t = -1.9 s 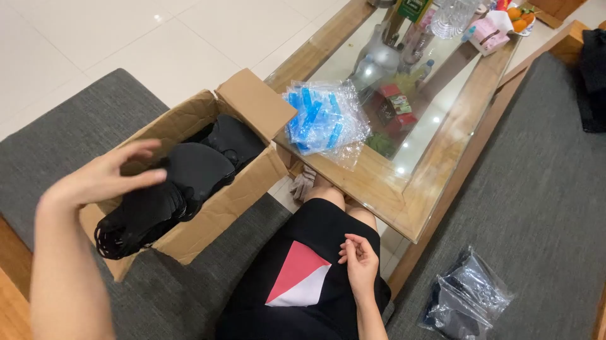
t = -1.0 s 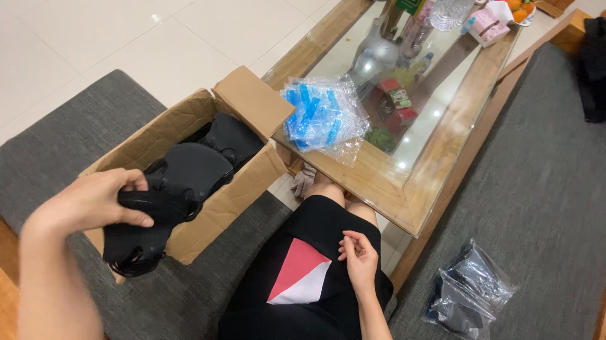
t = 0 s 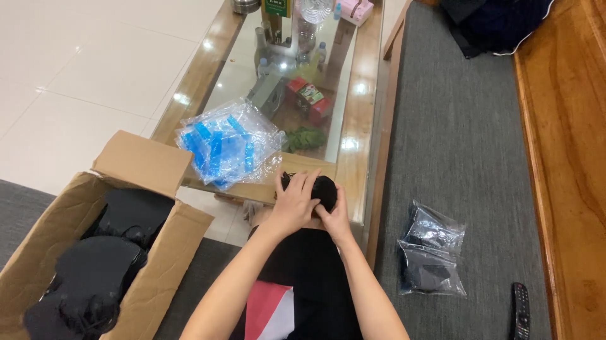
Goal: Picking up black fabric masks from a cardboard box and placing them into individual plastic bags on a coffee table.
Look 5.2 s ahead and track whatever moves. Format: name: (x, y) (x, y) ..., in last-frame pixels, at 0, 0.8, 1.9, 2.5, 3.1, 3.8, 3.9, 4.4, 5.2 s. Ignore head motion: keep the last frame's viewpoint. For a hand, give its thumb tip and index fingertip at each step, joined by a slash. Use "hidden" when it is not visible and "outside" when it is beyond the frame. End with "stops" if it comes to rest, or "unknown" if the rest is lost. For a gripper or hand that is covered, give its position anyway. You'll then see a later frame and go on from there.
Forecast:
stack of black fabric masks: (312, 191) (306, 188) (284, 196) (281, 196) (277, 199) (270, 196) (273, 196) (280, 199) (282, 200)
black fabric mask: hidden hidden hidden hidden (294, 190) (320, 183) stops
left hand: (316, 200)/(318, 170) (309, 196)/(320, 171) (299, 206)/(287, 197) (296, 207)/(286, 199) (298, 208)/(285, 197) (282, 209)/(277, 196) (286, 212)/(280, 198) (292, 218)/(286, 205) (295, 212)/(291, 201)
right hand: (316, 204)/(324, 184) (321, 198)/(319, 183) (302, 205)/(319, 182) (301, 209)/(306, 185) (303, 206)/(298, 204) (331, 192)/(331, 191) (333, 192)/(338, 190) (324, 198)/(330, 190) (321, 193)/(317, 185)

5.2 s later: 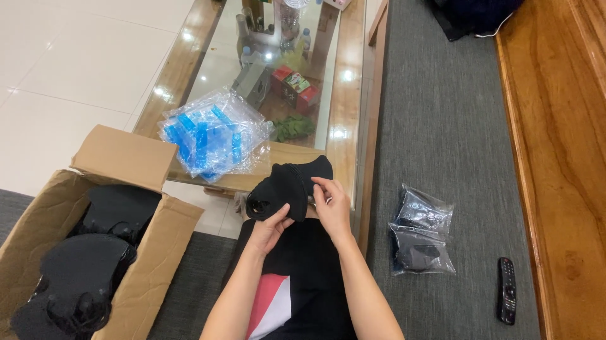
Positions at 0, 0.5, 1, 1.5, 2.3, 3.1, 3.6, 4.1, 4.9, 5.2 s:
black fabric mask: hidden hidden (283, 184) (316, 173) (317, 177) (318, 173) stops
left hand: (290, 206)/(286, 196) (295, 208)/(285, 195) (292, 209)/(284, 194) (279, 208)/(275, 197) (277, 209)/(276, 199) (285, 208)/(282, 195) (287, 212)/(282, 199) (296, 215)/(289, 201) (294, 211)/(285, 196) (292, 211)/(285, 197)
right hand: (316, 187)/(312, 179) (298, 196)/(300, 186) (296, 202)/(293, 197) (327, 186)/(326, 188) (329, 190)/(340, 180) (324, 192)/(330, 182) (323, 191)/(329, 182) (296, 181)/(296, 172) (297, 202)/(292, 195) (304, 197)/(301, 193)

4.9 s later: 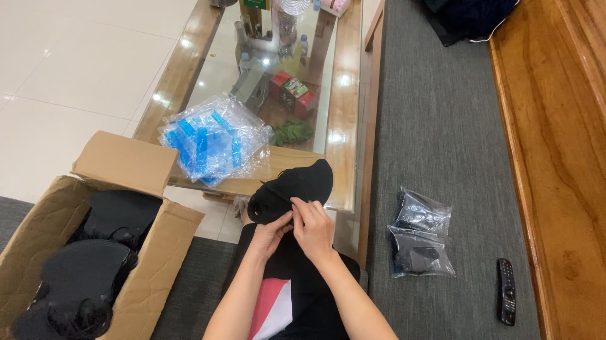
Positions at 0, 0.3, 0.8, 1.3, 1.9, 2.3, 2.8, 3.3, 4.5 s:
black fabric mask: (285, 190) (287, 197) (315, 178) stops
left hand: (293, 215)/(284, 201) (291, 215)/(284, 201) (277, 213)/(276, 207) (280, 213)/(277, 205) (283, 216)/(280, 207) (283, 215)/(279, 207) (283, 212)/(281, 205) (283, 214)/(281, 204) (292, 214)/(284, 202)
right hand: (296, 206)/(291, 200) (303, 202)/(300, 197) (329, 186)/(328, 187) (328, 190)/(338, 184) (320, 194)/(324, 185) (320, 193)/(324, 185) (321, 194)/(325, 185) (322, 194)/(325, 186) (293, 203)/(293, 198)

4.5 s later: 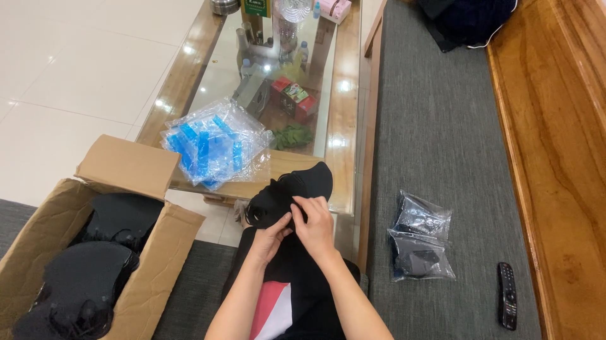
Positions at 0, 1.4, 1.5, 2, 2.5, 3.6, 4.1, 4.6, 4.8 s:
black fabric mask: (284, 194) (315, 183) (316, 183) stops
left hand: (292, 216)/(284, 204) (275, 216)/(275, 208) (277, 217)/(276, 209) (278, 217)/(276, 209) (278, 215)/(277, 207) (296, 218)/(290, 208) (299, 221)/(292, 211) (294, 216)/(285, 203) (292, 212)/(284, 201)
right hand: (293, 205)/(292, 200) (328, 193)/(335, 186) (329, 193)/(339, 184) (320, 194)/(326, 185) (319, 194)/(326, 185) (317, 191)/(312, 182) (296, 192)/(294, 184) (295, 208)/(299, 194) (295, 209)/(292, 204)

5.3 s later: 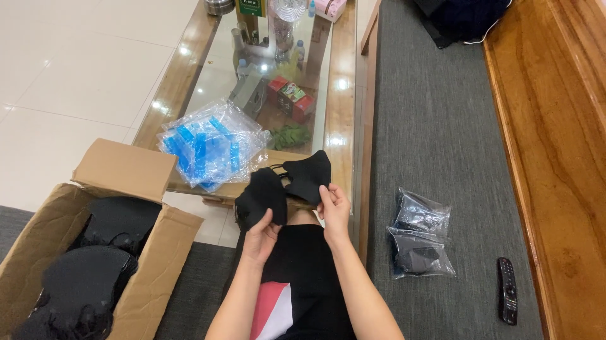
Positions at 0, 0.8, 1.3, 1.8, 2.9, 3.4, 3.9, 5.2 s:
stack of black fabric masks: (261, 200) (267, 201) (269, 202) (270, 203) (274, 208) (266, 206) (260, 200) (269, 201)
black fabric mask: hidden hidden hidden hidden hidden (283, 194) (308, 177) (310, 181)
left hand: (270, 212)/(270, 208) (277, 217)/(276, 209) (279, 218)/(276, 207) (279, 215)/(279, 208) (293, 221)/(283, 206) (288, 215)/(280, 206) (267, 215)/(266, 207) (277, 219)/(274, 209)
right hand: (323, 188)/(322, 187) (323, 192)/(329, 181) (317, 194)/(322, 184) (318, 195)/(324, 185) (290, 197)/(290, 193) (291, 208)/(290, 204) (323, 187)/(322, 186) (369, 327)/(380, 339)

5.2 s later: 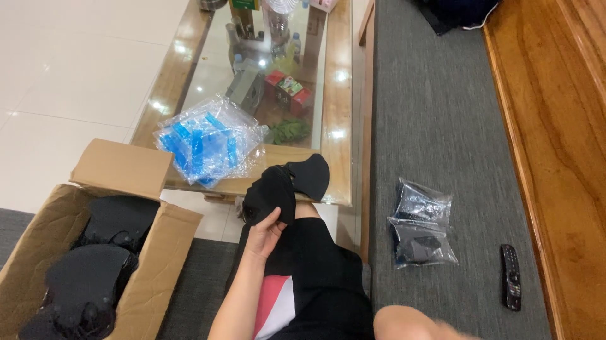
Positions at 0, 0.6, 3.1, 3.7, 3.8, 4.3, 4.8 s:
black fabric mask: hidden hidden hidden hidden hidden (278, 190) (311, 174)
left hand: (278, 213)/(275, 203) (279, 213)/(276, 202) (280, 211)/(281, 203) (291, 216)/(282, 200) (291, 216)/(282, 200) (287, 214)/(280, 202) (271, 214)/(269, 207)
right hand: (367, 314)/(378, 327) (396, 339)/outside (343, 236)/(341, 234) (284, 185)/(280, 178) (284, 185)/(282, 185) (291, 208)/(288, 204) (325, 182)/(324, 182)

